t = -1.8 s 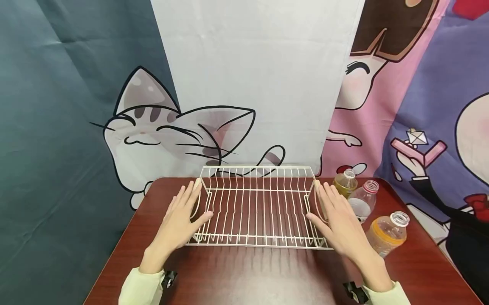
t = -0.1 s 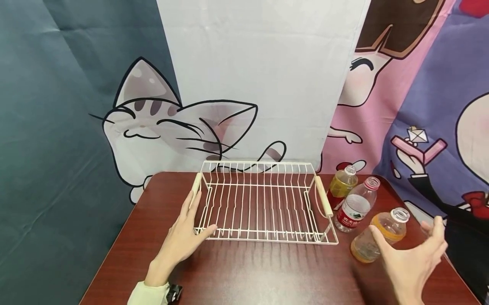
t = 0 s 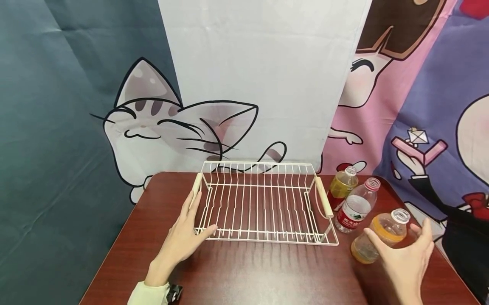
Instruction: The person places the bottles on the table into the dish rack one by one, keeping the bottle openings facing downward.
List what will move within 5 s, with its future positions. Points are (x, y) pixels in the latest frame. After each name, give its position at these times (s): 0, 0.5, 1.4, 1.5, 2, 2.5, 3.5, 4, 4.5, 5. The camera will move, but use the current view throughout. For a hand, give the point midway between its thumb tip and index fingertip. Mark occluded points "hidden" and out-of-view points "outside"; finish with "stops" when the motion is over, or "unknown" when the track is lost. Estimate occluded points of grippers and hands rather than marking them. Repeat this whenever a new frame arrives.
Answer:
clear bottle with orange-banded label: (380, 236) (382, 236) (388, 228) (388, 226) (382, 214) (369, 208) (315, 208) (297, 213) (287, 218) (283, 220)
right hand: (402, 225) (385, 238) (387, 234) (388, 232) (379, 221) (370, 214) (326, 211) (309, 215) (297, 217) (293, 219)

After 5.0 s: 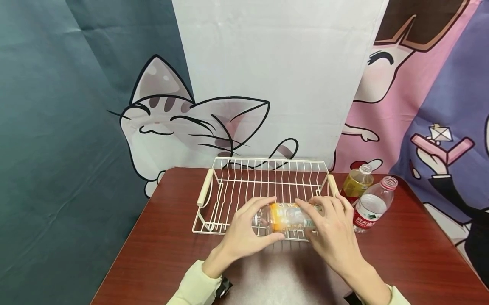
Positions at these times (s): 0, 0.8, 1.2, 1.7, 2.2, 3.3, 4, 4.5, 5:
clear bottle with orange-banded label: (294, 217) (289, 215) (286, 205) (287, 206) (287, 209) (287, 182) (269, 163) (245, 158) (235, 157)
left hand: (281, 219) (276, 219) (264, 212) (264, 214) (264, 216) (227, 206) (211, 204) stops
right hand: (303, 216) (298, 217) (310, 204) (327, 187) (318, 189) (311, 157) (281, 132) (248, 125) (233, 126)

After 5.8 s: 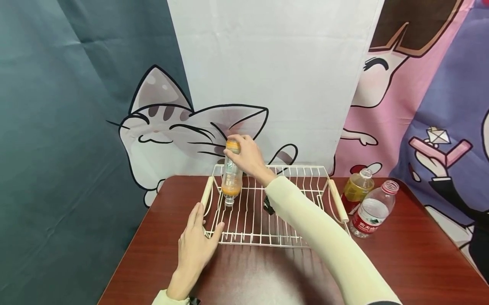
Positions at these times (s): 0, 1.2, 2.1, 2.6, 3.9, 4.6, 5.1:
right hand: (225, 144) (222, 150) (226, 151) (229, 147) (261, 144) (310, 173) (331, 183)

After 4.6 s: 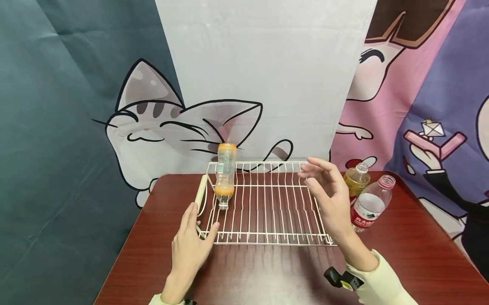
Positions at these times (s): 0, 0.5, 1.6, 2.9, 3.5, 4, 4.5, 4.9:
clear bottle with red and white label: (371, 204) (371, 204) (371, 204) (371, 204) (373, 203) (379, 203) (381, 201) (373, 201)
right hand: (308, 170) (329, 180) (402, 192) (369, 201) (371, 199) (377, 200) (378, 197) (369, 197)

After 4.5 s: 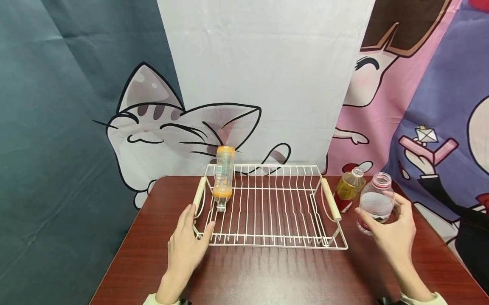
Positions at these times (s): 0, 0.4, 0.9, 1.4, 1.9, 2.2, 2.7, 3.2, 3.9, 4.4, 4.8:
clear bottle with red and white label: (376, 204) (368, 204) (351, 206) (329, 208) (311, 216) (305, 219) (303, 221) (298, 218) (295, 215) (293, 213) (292, 211)
left hand: (202, 214) (202, 214) (215, 213) (246, 210) (275, 213) (282, 217) (287, 221) (280, 221) (271, 225) stops
right hand: (373, 201) (364, 200) (349, 202) (330, 208) (308, 214) (300, 219) (296, 222) (293, 219) (330, 194) (325, 191) (321, 188)

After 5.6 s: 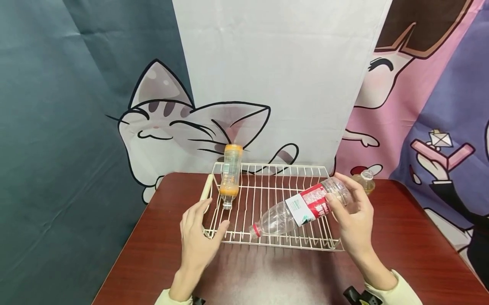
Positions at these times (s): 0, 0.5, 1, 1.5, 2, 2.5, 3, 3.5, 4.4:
clear bottle with red and white label: (303, 208) (303, 201) (298, 188) (284, 171) (275, 166) (262, 169) (258, 171) (257, 173) (253, 175)
left hand: (219, 211) (213, 218) stops
right hand: (332, 185) (332, 177) (321, 163) (299, 142) (279, 137) (262, 140) (256, 142) (253, 146) (246, 149)

